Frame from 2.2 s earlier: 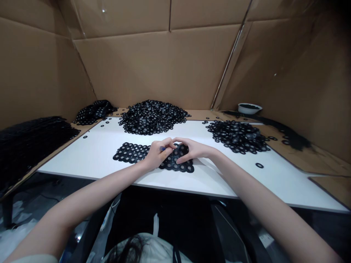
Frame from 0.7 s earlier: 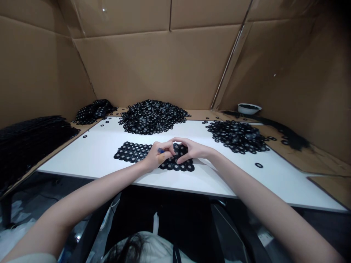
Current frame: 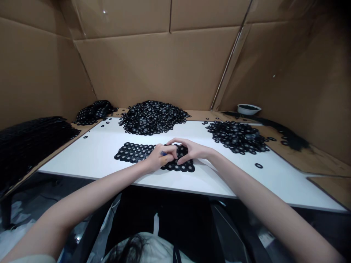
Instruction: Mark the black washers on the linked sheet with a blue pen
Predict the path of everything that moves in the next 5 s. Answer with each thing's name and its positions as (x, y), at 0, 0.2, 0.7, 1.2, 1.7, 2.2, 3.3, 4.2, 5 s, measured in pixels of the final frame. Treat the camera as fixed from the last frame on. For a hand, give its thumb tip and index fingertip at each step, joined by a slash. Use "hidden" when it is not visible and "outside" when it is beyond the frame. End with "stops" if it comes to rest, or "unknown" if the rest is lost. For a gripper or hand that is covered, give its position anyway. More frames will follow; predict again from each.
blue pen: (164, 153) (165, 155) (164, 153) (163, 152) (163, 153) (160, 151) (161, 154) (164, 155) (159, 147)
left hand: (173, 157)/(174, 162) (172, 158)/(174, 164) (172, 156)/(174, 160) (173, 154)/(175, 158) (173, 153)/(175, 158) (171, 154)/(173, 158) (172, 158)/(173, 162) (173, 160)/(175, 166) (171, 155)/(171, 155)

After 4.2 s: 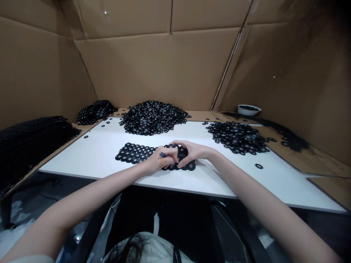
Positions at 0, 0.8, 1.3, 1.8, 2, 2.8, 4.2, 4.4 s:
blue pen: (164, 155) (159, 147) (157, 145) (163, 147) (163, 147) (167, 151) (164, 152) (164, 151)
linked sheet of black washers: (155, 156) (155, 156) (161, 158) stops
left hand: (173, 160)/(175, 166) (172, 155)/(171, 155) (170, 146)/(170, 149) (172, 148)/(175, 150) (173, 148)/(175, 151) (175, 151)/(178, 154) (172, 153)/(174, 157) (172, 152)/(174, 156)
right hand: (179, 167)/(168, 147) (181, 166)/(169, 148) (178, 148)/(178, 151) (177, 150)/(179, 150) (177, 150)/(179, 150) (180, 150)/(180, 152) (178, 156)/(181, 155) (178, 156)/(179, 154)

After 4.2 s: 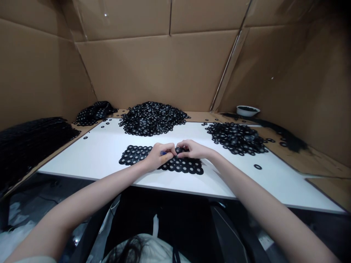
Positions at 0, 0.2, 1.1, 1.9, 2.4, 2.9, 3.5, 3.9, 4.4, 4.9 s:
right hand: (178, 156)/(180, 156) (177, 157)/(178, 155) (178, 156)/(176, 156) (177, 156)/(177, 157) (177, 163)/(177, 155) stops

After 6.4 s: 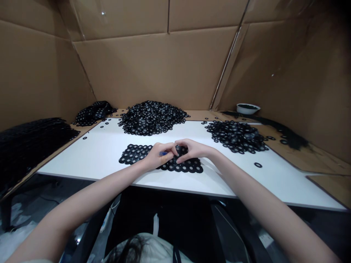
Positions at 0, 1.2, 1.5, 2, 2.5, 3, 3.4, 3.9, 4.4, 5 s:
linked sheet of black washers: (161, 158) (161, 157) (161, 158) (161, 158) (161, 158) (161, 157) (161, 157) (162, 157) (164, 153) (164, 152)
left hand: (174, 153)/(176, 158) (174, 153)/(176, 158) (174, 153)/(175, 157) (173, 153)/(174, 157) (170, 157)/(173, 160) (172, 158)/(173, 163) (172, 160)/(175, 165) (174, 159)/(176, 164) (174, 154)/(177, 158) (174, 152)/(175, 156)

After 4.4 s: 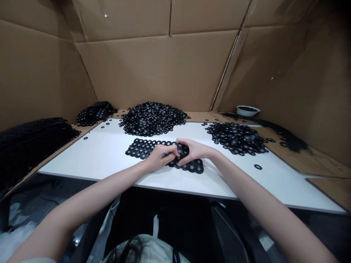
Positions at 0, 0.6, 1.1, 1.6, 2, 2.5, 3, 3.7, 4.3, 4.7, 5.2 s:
blue pen: (166, 155) (162, 154) (162, 155) (164, 159) (166, 159) (159, 150) (160, 150) (161, 147) (163, 149) stops
left hand: (175, 155)/(177, 159) (175, 153)/(176, 158) (173, 157)/(175, 161) (174, 158)/(176, 164) (175, 160)/(178, 166) (172, 156)/(173, 156) (172, 156)/(173, 157) (169, 146)/(173, 149) (170, 148)/(175, 151) stops
right hand: (179, 166)/(179, 151) (179, 164)/(176, 150) (179, 164)/(177, 150) (179, 165)/(176, 148) (180, 165)/(176, 149) (185, 165)/(178, 149) (179, 148)/(179, 150) (176, 149)/(177, 151) (179, 148)/(179, 150) (182, 149)/(179, 151) (178, 150)/(180, 151)

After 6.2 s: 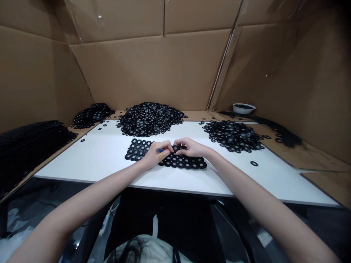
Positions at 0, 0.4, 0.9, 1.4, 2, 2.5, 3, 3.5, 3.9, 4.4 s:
left hand: (169, 151)/(172, 154) (172, 153)/(174, 158) (171, 152)/(175, 156) (173, 148)/(174, 150) (170, 149)/(173, 152) (172, 148)/(174, 151) (177, 152)/(178, 151) (173, 151)/(174, 150) (172, 155)/(172, 155) (171, 157)/(170, 159)
right hand: (177, 153)/(178, 153) (178, 153)/(177, 154) (177, 152)/(177, 153) (176, 152)/(174, 149) (178, 151)/(176, 150) (175, 158)/(175, 150) (175, 160)/(174, 150) (175, 162)/(171, 149) (176, 162)/(171, 149) (176, 163)/(173, 151)

